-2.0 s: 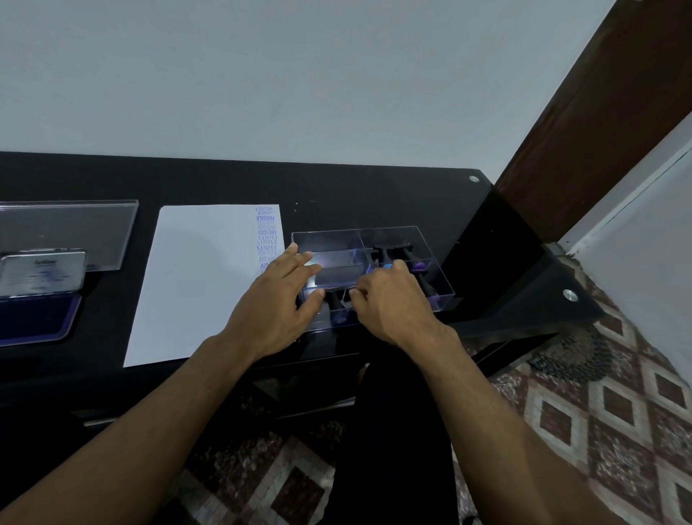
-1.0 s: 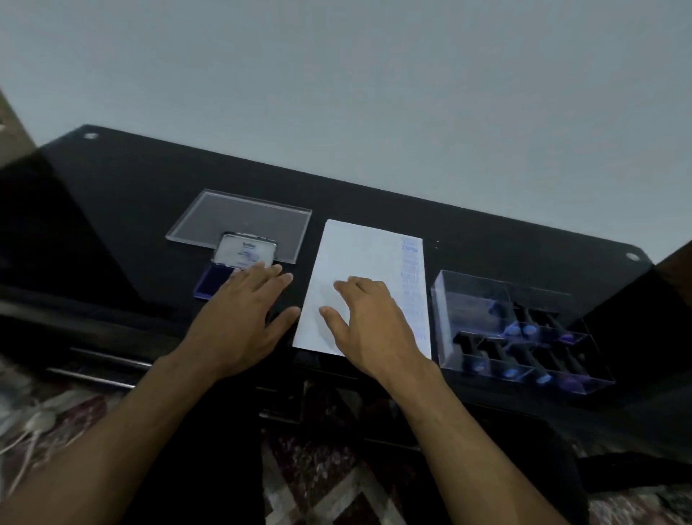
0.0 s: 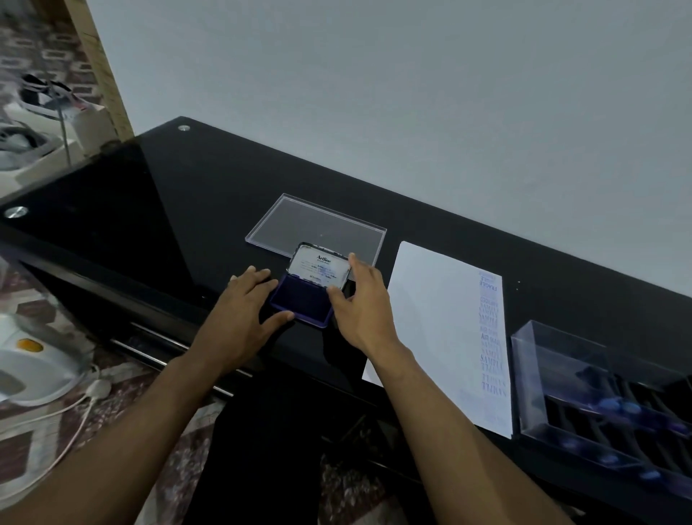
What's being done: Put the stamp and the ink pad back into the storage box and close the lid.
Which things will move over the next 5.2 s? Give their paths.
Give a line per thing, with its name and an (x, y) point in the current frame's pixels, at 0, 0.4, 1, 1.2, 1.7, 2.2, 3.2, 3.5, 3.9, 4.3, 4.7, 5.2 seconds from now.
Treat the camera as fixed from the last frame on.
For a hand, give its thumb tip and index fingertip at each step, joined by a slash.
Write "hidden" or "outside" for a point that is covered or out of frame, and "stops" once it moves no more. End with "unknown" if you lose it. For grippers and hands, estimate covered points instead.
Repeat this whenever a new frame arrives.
white Artline ink pad: (311, 284) (312, 282) (302, 294) (302, 295) (305, 296) (307, 295) (548, 344) (556, 348) (549, 349) (550, 355) (547, 360) (531, 357)
stack of stamped white paper: (446, 330) (446, 330) (446, 330) (446, 330) (446, 330) (446, 330) (450, 332) (437, 332) (415, 339) (416, 337) (416, 337) (428, 334)
left hand: (291, 312)/(275, 275) (290, 309)/(277, 276) (287, 311)/(265, 274) (289, 313)/(272, 269) (279, 284)/(270, 269) (282, 285)/(280, 280) (547, 333)/(531, 317) (555, 338)/(547, 327) (557, 343)/(539, 323) (556, 346)/(540, 338) (543, 349)/(534, 348) (448, 342)/(433, 316)
right hand: (331, 284)/(353, 252) (336, 271)/(354, 245) (318, 312)/(321, 294) (316, 321)/(320, 299) (320, 301)/(333, 293) (318, 313)/(336, 285) (581, 365)/(581, 354) (590, 368)/(581, 368) (574, 367)/(584, 397) (574, 368)/(581, 399) (580, 372)/(585, 399) (546, 365)/(543, 352)

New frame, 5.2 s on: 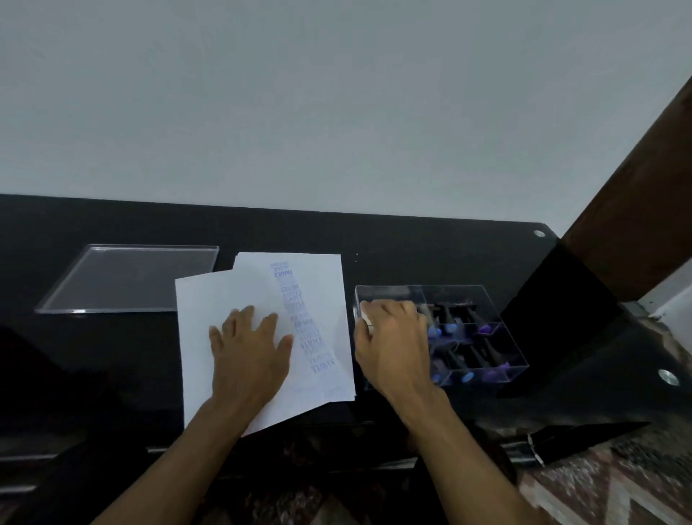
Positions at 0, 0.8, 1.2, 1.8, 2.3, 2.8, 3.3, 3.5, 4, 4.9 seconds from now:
white Artline ink pad: (367, 318) (391, 318) stops
clear plastic lid: (135, 278) (135, 278) (135, 278) (135, 278) (135, 278) (141, 276) (143, 277) (145, 280) (260, 302) (428, 324)
stack of stamped white paper: (265, 336) (277, 332) (282, 325) (280, 321) stops
left hand: (286, 335)/(272, 316) (247, 325)/(233, 308) (249, 336)/(248, 310) (251, 331)/(250, 311) (131, 326)/(121, 303) (88, 285)/(76, 268) (93, 283)/(80, 270) (99, 287)/(80, 274) (220, 294)/(197, 276) (400, 323)/(385, 295)
right hand: (363, 322)/(363, 312) (292, 343)/(307, 324) (296, 342)/(314, 334) (295, 342)/(307, 325) (187, 326)/(208, 295) (146, 287)/(175, 263) (146, 282)/(178, 264) (148, 280)/(183, 268) (286, 296)/(302, 283) (465, 318)/(464, 323)

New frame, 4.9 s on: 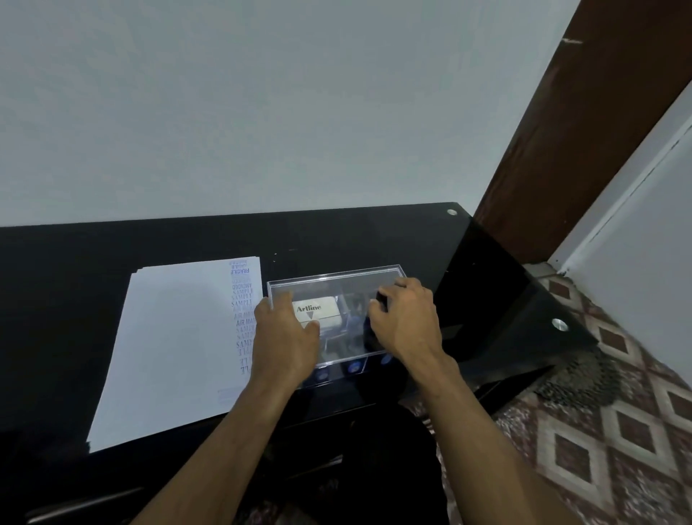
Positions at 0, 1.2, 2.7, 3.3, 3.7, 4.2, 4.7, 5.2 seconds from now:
white Artline ink pad: (311, 314) (311, 314) (286, 210) stops
clear plastic lid: (344, 314) (347, 316) (311, 203) stops
clear storage box with stamps: (346, 330) (346, 329) (311, 215) stops
left hand: (314, 318)/(297, 292) (341, 366)/(305, 303) (300, 231)/(275, 203) (287, 239)/(260, 206) (216, 327)/(198, 294) (159, 382)/(120, 365) (145, 368)/(119, 351) (123, 366)/(122, 358)
right hand: (376, 302)/(379, 307) (375, 362)/(393, 293) (326, 228)/(344, 202) (316, 235)/(333, 211) (252, 323)/(277, 279) (208, 380)/(234, 348) (221, 367)/(247, 339) (223, 371)/(247, 333)

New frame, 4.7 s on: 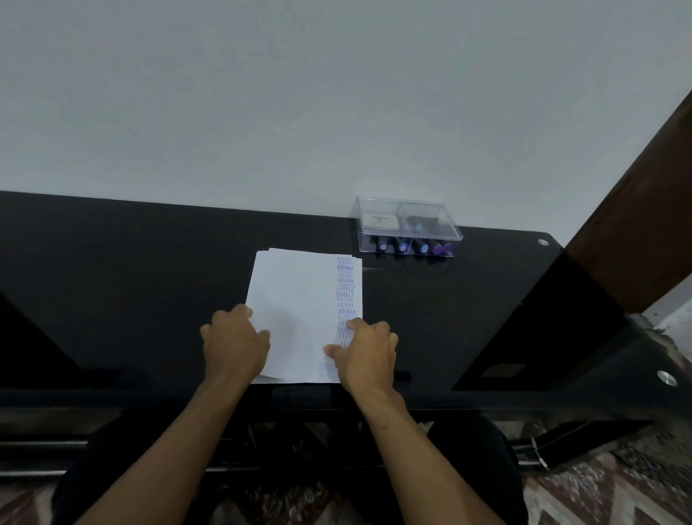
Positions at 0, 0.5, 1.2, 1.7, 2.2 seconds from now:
stack of stamped white paper: (305, 314) (304, 317) (294, 314) (301, 286) (309, 262)
left hand: (266, 331)/(247, 314) (252, 326)/(250, 320) (248, 327)/(244, 299) (247, 296)/(267, 284) (265, 263)/(283, 250)
right hand: (327, 343)/(348, 325) (327, 348)/(348, 320) (333, 323)/(345, 310) (339, 289)/(347, 269) (342, 264)/(341, 255)

